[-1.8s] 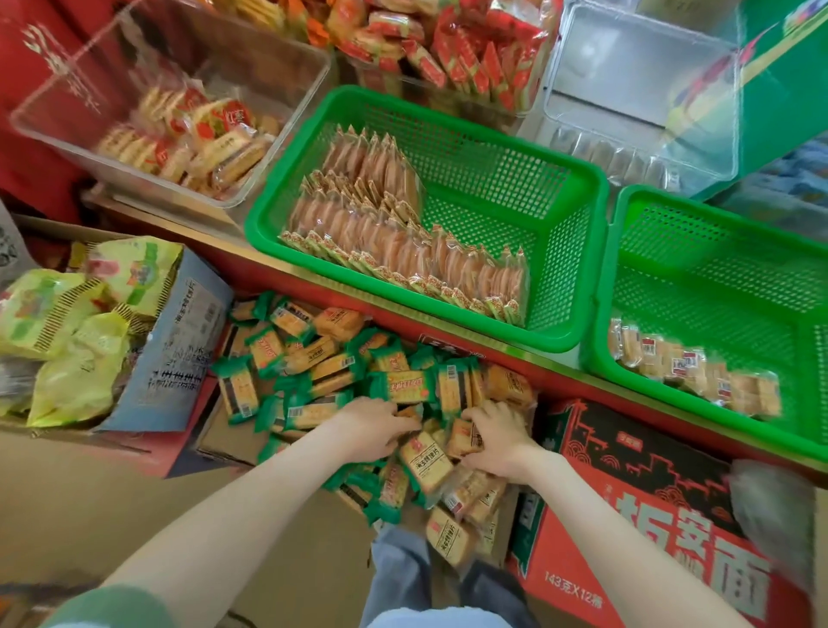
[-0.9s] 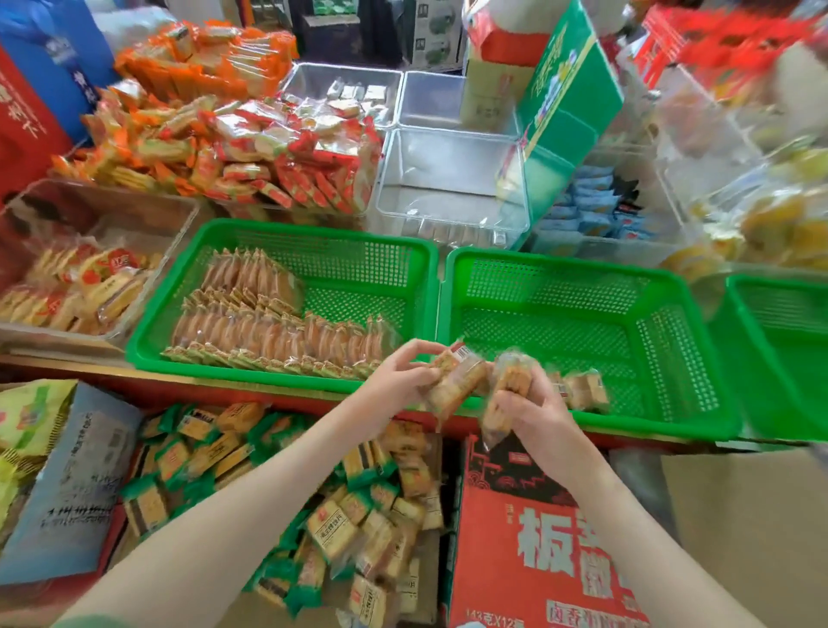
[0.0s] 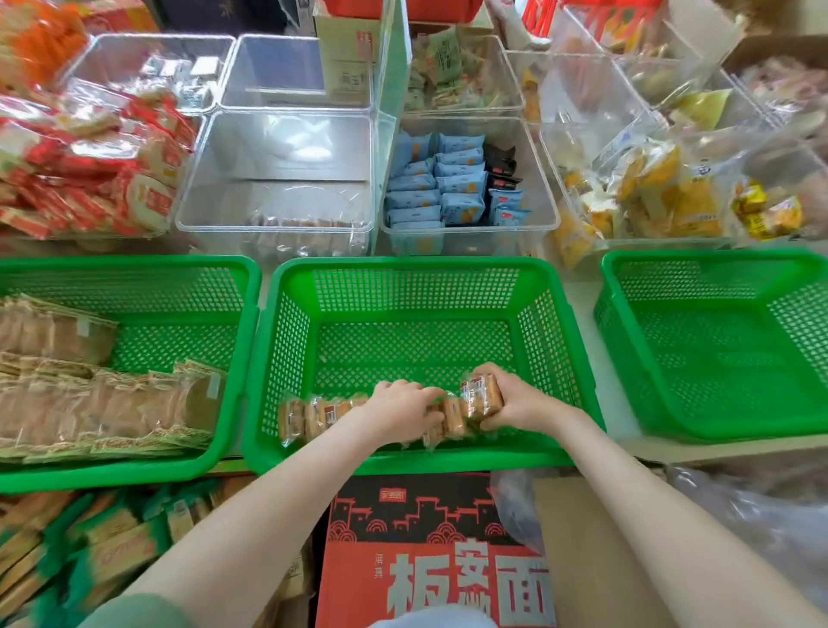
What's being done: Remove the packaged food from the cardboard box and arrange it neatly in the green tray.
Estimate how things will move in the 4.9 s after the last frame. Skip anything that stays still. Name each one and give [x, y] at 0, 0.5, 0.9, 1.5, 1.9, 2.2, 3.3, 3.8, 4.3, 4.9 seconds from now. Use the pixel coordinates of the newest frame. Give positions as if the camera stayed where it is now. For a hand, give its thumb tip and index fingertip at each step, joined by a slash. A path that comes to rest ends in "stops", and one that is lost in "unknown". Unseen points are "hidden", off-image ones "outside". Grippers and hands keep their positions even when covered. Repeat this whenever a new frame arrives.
clear-wrapped pair of golden cakes: [471, 403] [485, 422] [488, 424] [498, 413] [505, 407] stops
clear-wrapped pair of golden cakes: hidden hidden hidden hidden hidden hidden [105, 543] [390, 416] [557, 353] [535, 396]
left hand: [443, 410]/[443, 385] [449, 413]/[454, 392] [447, 409]/[444, 385] [352, 397]/[365, 387] [133, 498]/[157, 492] [115, 595]/[134, 574] [141, 552]/[141, 472] [403, 444]/[409, 386] [510, 417]/[496, 377] [517, 418]/[499, 395]
right hand: [485, 435]/[469, 382] [524, 410]/[473, 392] [467, 391]/[463, 397] [433, 372]/[438, 347] [243, 548]/[236, 515] [232, 526]/[249, 472] [177, 556]/[198, 496] [384, 443]/[390, 350] [533, 378]/[540, 325] [529, 417]/[518, 370]

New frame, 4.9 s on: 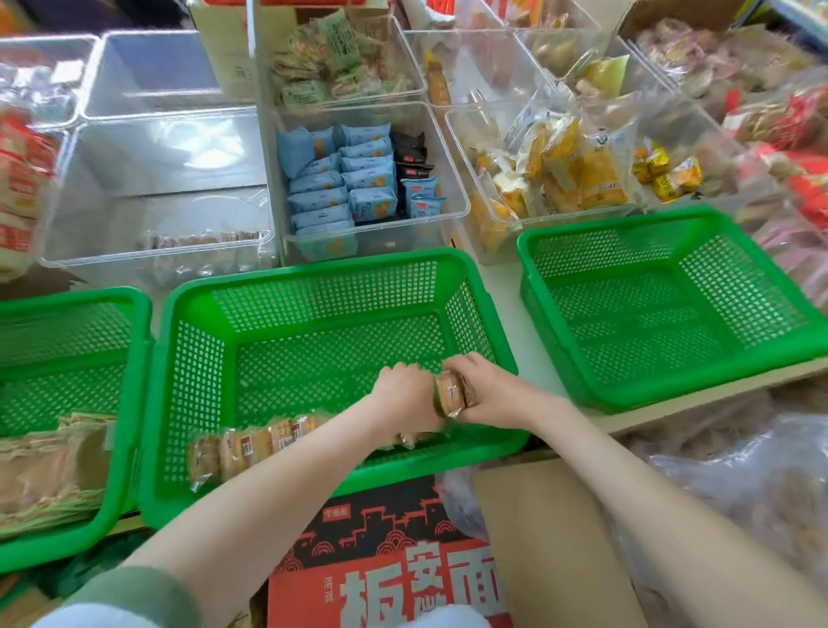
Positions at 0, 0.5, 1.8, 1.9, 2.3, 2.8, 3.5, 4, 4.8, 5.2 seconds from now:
clear-wrapped pair of golden cakes: [453, 392] [437, 405] [430, 417] [443, 410] stops
clear-wrapped pair of golden cakes: hidden hidden hidden hidden hidden hidden hidden hidden outside [121, 481]
left hand: [443, 415]/[425, 394] [433, 421]/[425, 374] [405, 403]/[413, 385] [407, 403]/[411, 370] [279, 445]/[295, 418] outside outside outside outside [79, 521]/[108, 439]
right hand: [453, 413]/[440, 366] [447, 415]/[433, 367] [420, 386]/[437, 380] [423, 387]/[433, 358] [336, 434]/[310, 384] outside outside outside outside [82, 550]/[124, 438]

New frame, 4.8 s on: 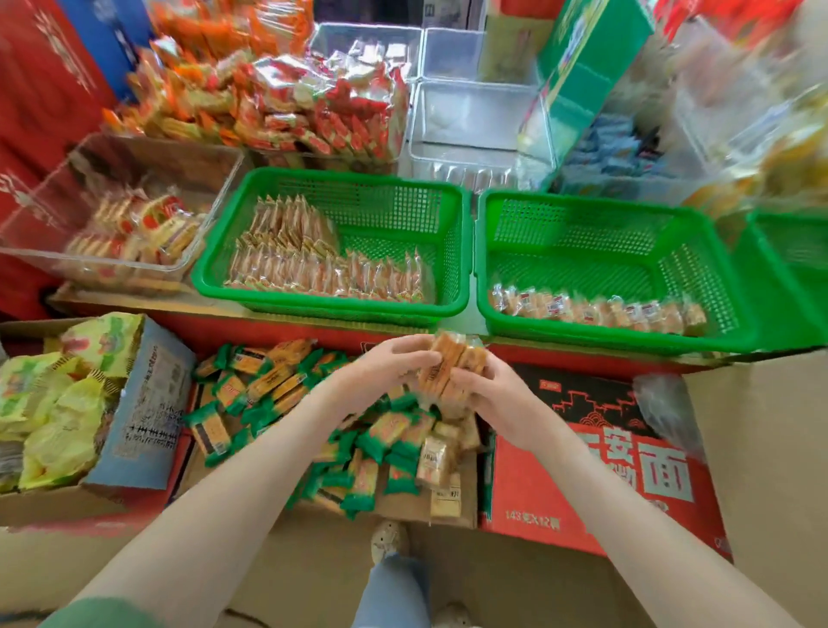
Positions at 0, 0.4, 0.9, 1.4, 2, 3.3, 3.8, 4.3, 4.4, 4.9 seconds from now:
clear-wrapped pair of golden cakes: [452, 370] [538, 251] [520, 259] [514, 269] stops
clear-wrapped pair of golden cakes: hidden hidden hidden hidden hidden [432, 403] [397, 383] [453, 383] [470, 367] [569, 235]
left hand: [447, 357]/[451, 347] [517, 264]/[527, 230] [507, 263]/[506, 244] [504, 260]/[506, 250] [469, 284]/[474, 279] [427, 411]/[424, 382] [403, 381]/[387, 364] [439, 378]/[444, 370] [459, 365]/[468, 352] [550, 233]/[548, 224]
right hand: [443, 372]/[442, 353] [516, 280]/[533, 233] [519, 272]/[518, 249] [521, 282]/[507, 256] [498, 313]/[486, 297] [435, 412]/[432, 370] [433, 376]/[434, 364] [463, 397]/[463, 356] [470, 372]/[464, 350] [553, 259]/[566, 221]

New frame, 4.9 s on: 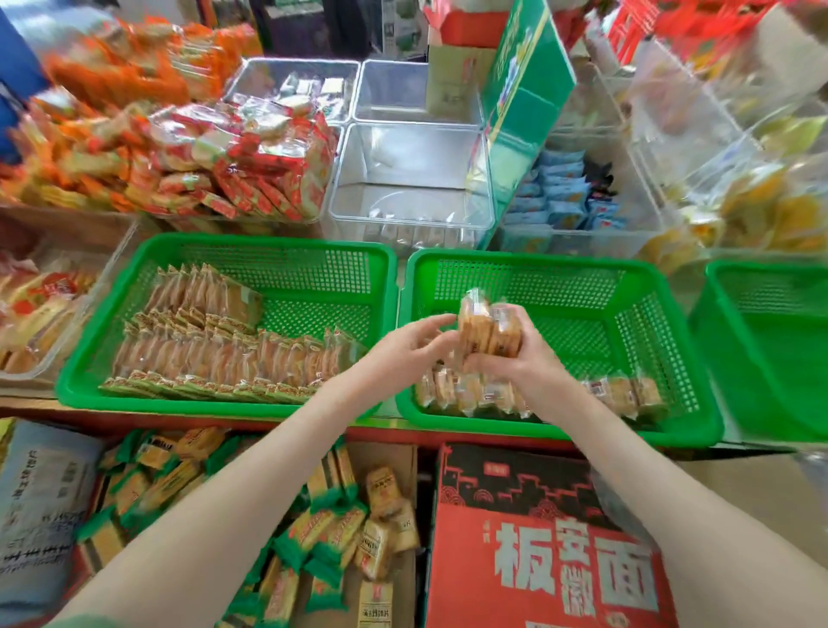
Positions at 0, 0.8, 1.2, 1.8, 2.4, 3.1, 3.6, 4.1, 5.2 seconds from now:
clear-wrapped pair of golden cakes: [488, 329] [471, 346] [478, 355] stops
clear-wrapped pair of golden cakes: hidden hidden hidden hidden [364, 606] [322, 615] [283, 574] [257, 555] [486, 354]
left hand: [458, 337]/[462, 318] [452, 342]/[448, 321] [428, 337]/[437, 321] [334, 418]/[348, 399] [294, 570]/[315, 536] [338, 624]/[337, 585] [310, 574]/[315, 557] [277, 539]/[284, 532] [503, 401]/[472, 334]
right hand: [462, 369]/[479, 319] [477, 370]/[468, 338] [521, 351]/[477, 318] [426, 411]/[422, 371] [354, 613]/[386, 563] outside/[353, 599] [369, 586]/[357, 530] [370, 611]/[361, 537] [465, 381]/[480, 323]

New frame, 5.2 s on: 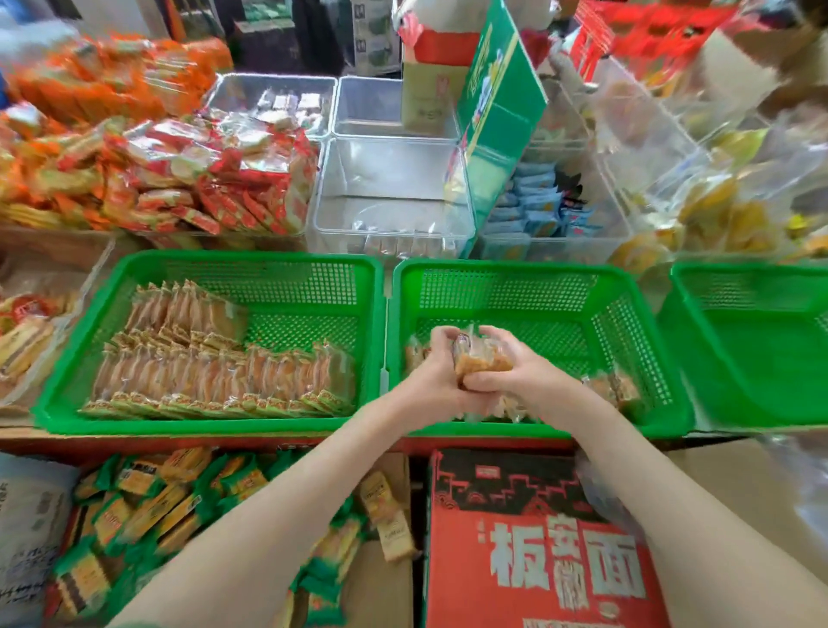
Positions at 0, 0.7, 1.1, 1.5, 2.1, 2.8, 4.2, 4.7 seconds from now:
clear-wrapped pair of golden cakes: [480, 359] [494, 350] [499, 362] stops
clear-wrapped pair of golden cakes: [384, 511] [384, 511] [384, 511] [384, 511] [380, 489] [371, 512] [470, 463] [541, 326]
left hand: [497, 403]/[464, 340] [485, 355]/[473, 340] [486, 355]/[479, 342] [468, 358]/[476, 339] [320, 485]/[339, 465] [338, 524]/[343, 460] [457, 494]/[459, 430] [514, 357]/[502, 320]
right hand: [461, 385]/[470, 330] [500, 367]/[483, 337] [501, 361]/[488, 348] [486, 354]/[482, 322] [377, 512]/[380, 481] [360, 535]/[364, 494] [458, 520]/[470, 458] [541, 348]/[540, 313]

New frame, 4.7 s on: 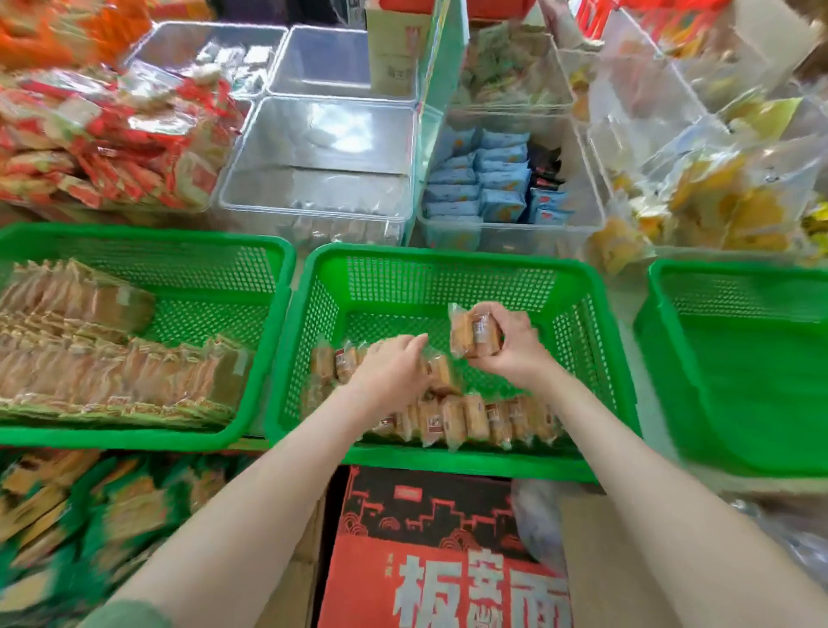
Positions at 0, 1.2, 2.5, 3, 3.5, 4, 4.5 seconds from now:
clear-wrapped pair of golden cakes: [475, 333] [455, 376] hidden hidden hidden hidden hidden
clear-wrapped pair of golden cakes: [72, 467] [72, 467] [72, 467] [53, 484] [2, 507] [16, 456] [404, 364]
left hand: [432, 370]/[426, 324] [422, 355]/[428, 327] [32, 512]/[37, 487] [3, 524]/[1, 505] outside outside [383, 422]/[387, 346]
right hand: [464, 362]/[467, 318] [455, 348]/[468, 333] [153, 523]/[137, 476] [44, 489]/[47, 453] [30, 480]/[32, 455] outside [370, 420]/[371, 356]

